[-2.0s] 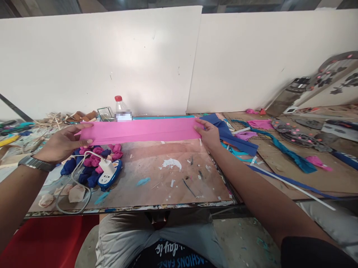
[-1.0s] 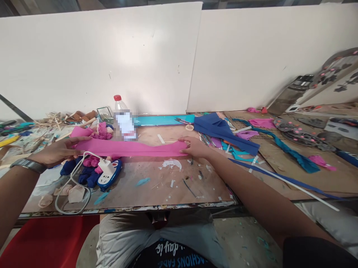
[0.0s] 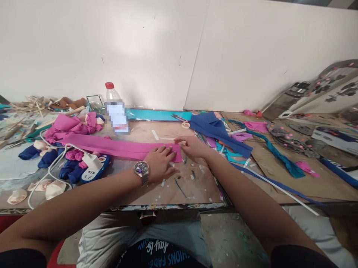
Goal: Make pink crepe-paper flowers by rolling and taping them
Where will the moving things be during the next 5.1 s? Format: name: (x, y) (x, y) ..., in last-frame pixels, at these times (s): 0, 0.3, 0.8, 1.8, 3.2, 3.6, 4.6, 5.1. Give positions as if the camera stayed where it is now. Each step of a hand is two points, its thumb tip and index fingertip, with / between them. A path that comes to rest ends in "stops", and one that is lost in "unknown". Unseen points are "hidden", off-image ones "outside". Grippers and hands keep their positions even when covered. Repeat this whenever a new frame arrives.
left hand: (179, 169)/(176, 153) (177, 168)/(174, 153) (177, 168)/(175, 152) (178, 170)/(178, 154) (177, 169)/(171, 149) (176, 167)/(173, 149) (176, 169)/(174, 152) (175, 165)/(169, 147)
right hand: (181, 146)/(173, 142) (176, 147)/(174, 145) (175, 144)/(174, 141) (175, 148)/(173, 146) stops

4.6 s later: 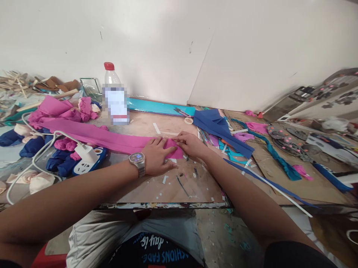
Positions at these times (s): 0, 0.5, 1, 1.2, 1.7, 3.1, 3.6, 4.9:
left hand: (179, 166)/(177, 148) (177, 162)/(171, 143) (177, 163)/(176, 146) (178, 163)/(176, 147) (178, 163)/(177, 145) stops
right hand: (177, 142)/(169, 140) (178, 143)/(170, 139) (178, 143)/(172, 140) (178, 143)/(172, 141) (184, 142)/(178, 147) (182, 144)/(179, 143) (180, 144)/(177, 144) (182, 144)/(175, 144)

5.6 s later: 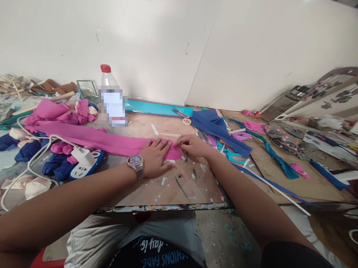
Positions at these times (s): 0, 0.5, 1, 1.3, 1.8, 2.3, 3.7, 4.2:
right hand: (182, 146)/(174, 148) (183, 145)/(174, 147) (182, 144)/(174, 146) (182, 145)/(172, 143) (181, 146)/(169, 142) (182, 146)/(170, 142) (178, 143)/(168, 139) (177, 142)/(169, 137)

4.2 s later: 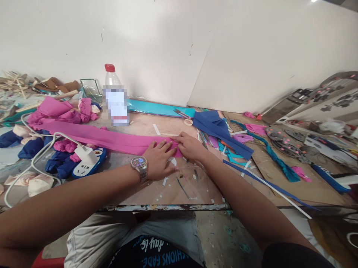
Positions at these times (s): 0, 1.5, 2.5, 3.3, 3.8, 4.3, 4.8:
right hand: (178, 143)/(170, 138) (180, 142)/(178, 139) (175, 143)/(176, 144) (174, 143)/(174, 142) (175, 143)/(175, 143) (177, 141)/(174, 141) (177, 142)/(172, 142)

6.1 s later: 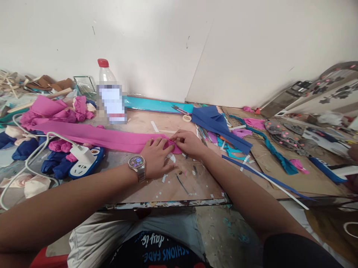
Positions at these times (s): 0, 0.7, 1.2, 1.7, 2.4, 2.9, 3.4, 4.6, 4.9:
left hand: (179, 165)/(174, 147) (179, 164)/(171, 144) (178, 164)/(172, 145) (178, 165)/(173, 145) (178, 165)/(173, 145) (178, 165)/(172, 144) (175, 160)/(172, 138) (176, 161)/(175, 145) (175, 162)/(176, 145)
right hand: (177, 141)/(169, 140) (177, 140)/(168, 141) (176, 141)/(169, 141) (175, 142)/(169, 140) (174, 142)/(169, 139) (174, 142)/(169, 139) (177, 140)/(168, 140) (188, 142)/(183, 146) (183, 144)/(176, 142)

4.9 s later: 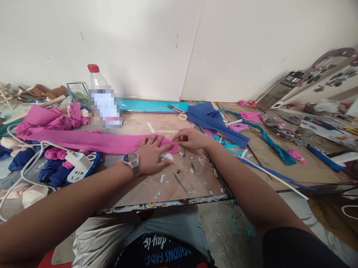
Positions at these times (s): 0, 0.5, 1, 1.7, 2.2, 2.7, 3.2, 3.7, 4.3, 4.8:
left hand: (173, 162)/(173, 145) (172, 160)/(171, 144) (161, 136)/(161, 137) (164, 138)/(163, 141) (164, 139)/(164, 137) (166, 139)/(166, 138) (165, 137)/(165, 137) (164, 135)/(165, 137) (168, 141)/(170, 139) (164, 125)/(163, 127)
right hand: (180, 143)/(173, 141) (177, 141)/(173, 143) (178, 142)/(172, 143) (170, 142)/(166, 139) (170, 140)/(167, 141) (169, 140)/(168, 136) (168, 138)/(168, 139) (167, 139)/(168, 138) (170, 136)/(167, 132) (164, 143)/(163, 143)

